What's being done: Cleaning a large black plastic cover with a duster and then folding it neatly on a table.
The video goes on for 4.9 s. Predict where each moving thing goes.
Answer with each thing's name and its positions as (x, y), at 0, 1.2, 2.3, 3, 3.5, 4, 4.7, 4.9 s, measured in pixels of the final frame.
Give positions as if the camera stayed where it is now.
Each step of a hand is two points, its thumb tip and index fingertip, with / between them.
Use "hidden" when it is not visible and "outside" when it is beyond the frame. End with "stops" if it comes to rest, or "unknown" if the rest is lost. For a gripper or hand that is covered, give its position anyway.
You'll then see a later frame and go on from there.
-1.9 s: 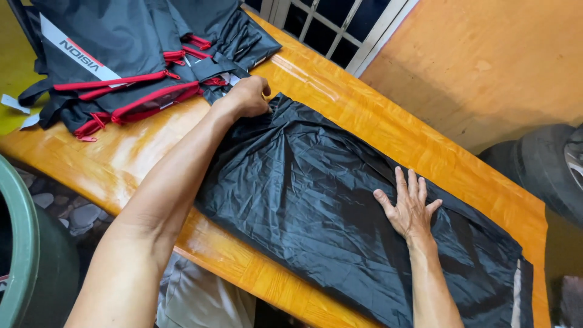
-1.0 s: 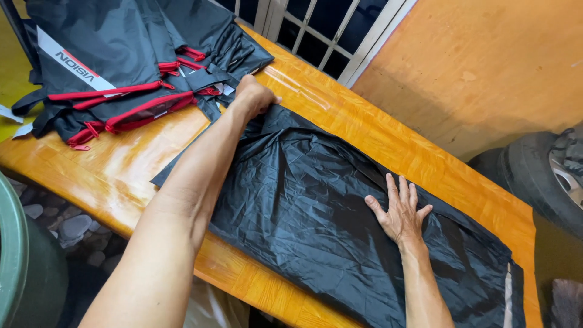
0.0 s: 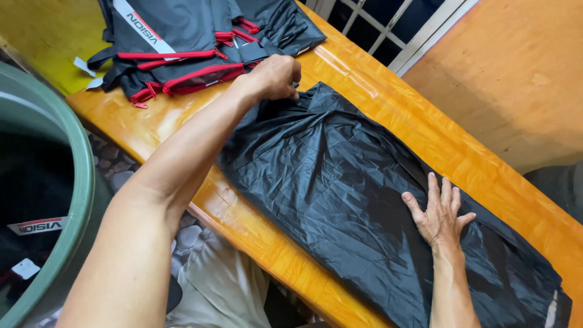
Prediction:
large black plastic cover with silver stripe and red panel: (373, 210) (371, 199) (366, 213) (385, 220) (404, 216) (411, 217) (358, 216) (351, 212)
left hand: (295, 97)/(296, 81) (219, 143)/(214, 132) (388, 198)/(407, 161) (383, 201)/(399, 161) (381, 200)/(399, 161) unknown
right hand: (406, 192)/(431, 175) (407, 193)/(432, 174) (415, 196)/(444, 175) (477, 227)/(497, 211) (424, 264)/(452, 228) outside/(501, 326) (430, 182)/(444, 164) (425, 186)/(435, 175)

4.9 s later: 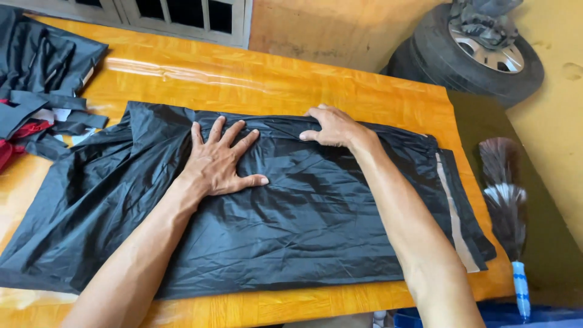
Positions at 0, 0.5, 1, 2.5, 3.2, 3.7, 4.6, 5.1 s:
large black plastic cover with silver stripe and red panel: (251, 205) (250, 202) (259, 198) (260, 190) (261, 235) (252, 198) (258, 204) (259, 209)
left hand: (268, 181)/(257, 134) (266, 181)/(256, 131) (166, 110)/(167, 106) (320, 263)/(305, 203) (305, 265)/(298, 240) (271, 225)/(276, 210) (192, 206)/(193, 179) (197, 244)/(203, 230)
right hand: (300, 136)/(305, 119) (299, 150)/(307, 120) (302, 154)/(309, 114) (320, 123)/(323, 113) (337, 265)/(335, 265) (317, 239)/(319, 239) (329, 240)/(326, 243) (330, 235)/(324, 245)

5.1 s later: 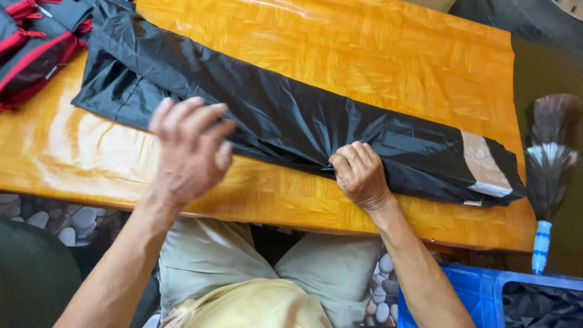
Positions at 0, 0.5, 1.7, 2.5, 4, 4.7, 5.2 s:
large black plastic cover with silver stripe and red panel: (278, 118) (288, 123) (279, 119) (285, 124) (287, 124) (282, 125) (293, 92)
left hand: (218, 135)/(224, 118) (257, 137)/(282, 126) (252, 134)/(255, 140) (241, 135)/(257, 131) (181, 136)/(217, 96) (186, 89)/(209, 79) (231, 1)/outside
right hand: (342, 152)/(335, 162) (347, 153)/(342, 164) (432, 176)/(423, 185) (438, 191)/(426, 189) (325, 135)/(352, 104) (356, 170)/(351, 140) (394, 38)/(400, 19)

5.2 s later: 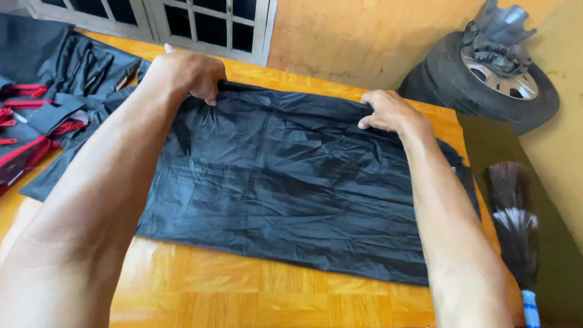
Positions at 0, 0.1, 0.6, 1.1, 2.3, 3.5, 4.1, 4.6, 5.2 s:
large black plastic cover with silver stripe and red panel: (273, 178) (272, 179) (267, 210) (282, 210) (271, 215) (266, 209) (269, 206) (264, 206) (266, 219)
left hand: (212, 104)/(220, 88) (212, 105)/(217, 93) (197, 138)/(205, 116) (266, 178)/(267, 135) (266, 195)/(261, 156) (264, 208)/(261, 201) (272, 198)/(263, 194) (267, 187)/(258, 169) (265, 204)/(234, 104)
right hand: (361, 128)/(364, 113) (355, 128)/(352, 111) (344, 148)/(341, 134) (309, 181)/(322, 145) (402, 221)/(417, 202) (402, 223)/(417, 201) (310, 144)/(315, 118) (303, 167)/(312, 140) (328, 196)/(336, 188)

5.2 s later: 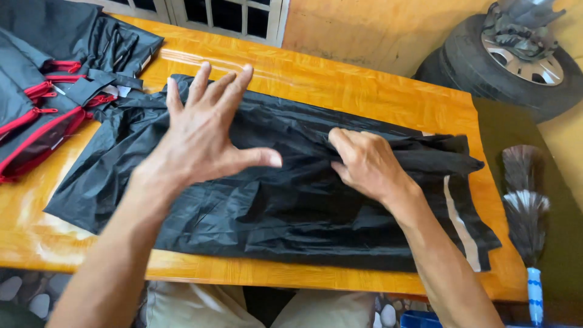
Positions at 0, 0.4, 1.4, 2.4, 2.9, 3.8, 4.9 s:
large black plastic cover with silver stripe and red panel: (278, 182) (286, 229) (269, 208) (268, 210) (267, 200) (275, 204) (282, 193)
left hand: (277, 159)/(250, 68) (241, 224)/(246, 164) (170, 186)/(158, 178) (173, 207)/(141, 164) (168, 203)/(144, 160) (209, 130)/(202, 100) (233, 150)/(230, 104)
right hand: (336, 164)/(342, 154) outside outside/(280, 323) (355, 236)/(357, 217) (334, 126)/(352, 113) (332, 121)/(350, 108) (388, 138)/(406, 122)

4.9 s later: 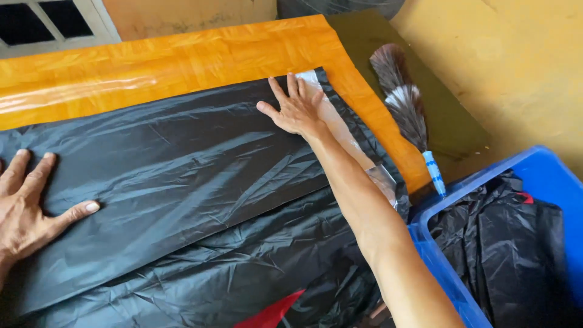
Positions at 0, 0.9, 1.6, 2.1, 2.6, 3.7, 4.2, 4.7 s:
large black plastic cover with silver stripe and red panel: (182, 219) (176, 235) (177, 241) (175, 228) (161, 229) (142, 280) (121, 291) (196, 219)
left hand: (91, 210)/(51, 158) (144, 209)/(133, 179) (202, 243)/(196, 202) (198, 242)/(193, 199) (197, 230)/(193, 188) (3, 225)/outside (16, 211)/outside outside
right hand: (258, 104)/(270, 78) (209, 168)/(203, 154) (227, 142)/(236, 113) (146, 105)/(168, 99) (108, 133)/(109, 100) (144, 276)/(124, 228) (122, 277)/(114, 222) (135, 244)/(118, 203)

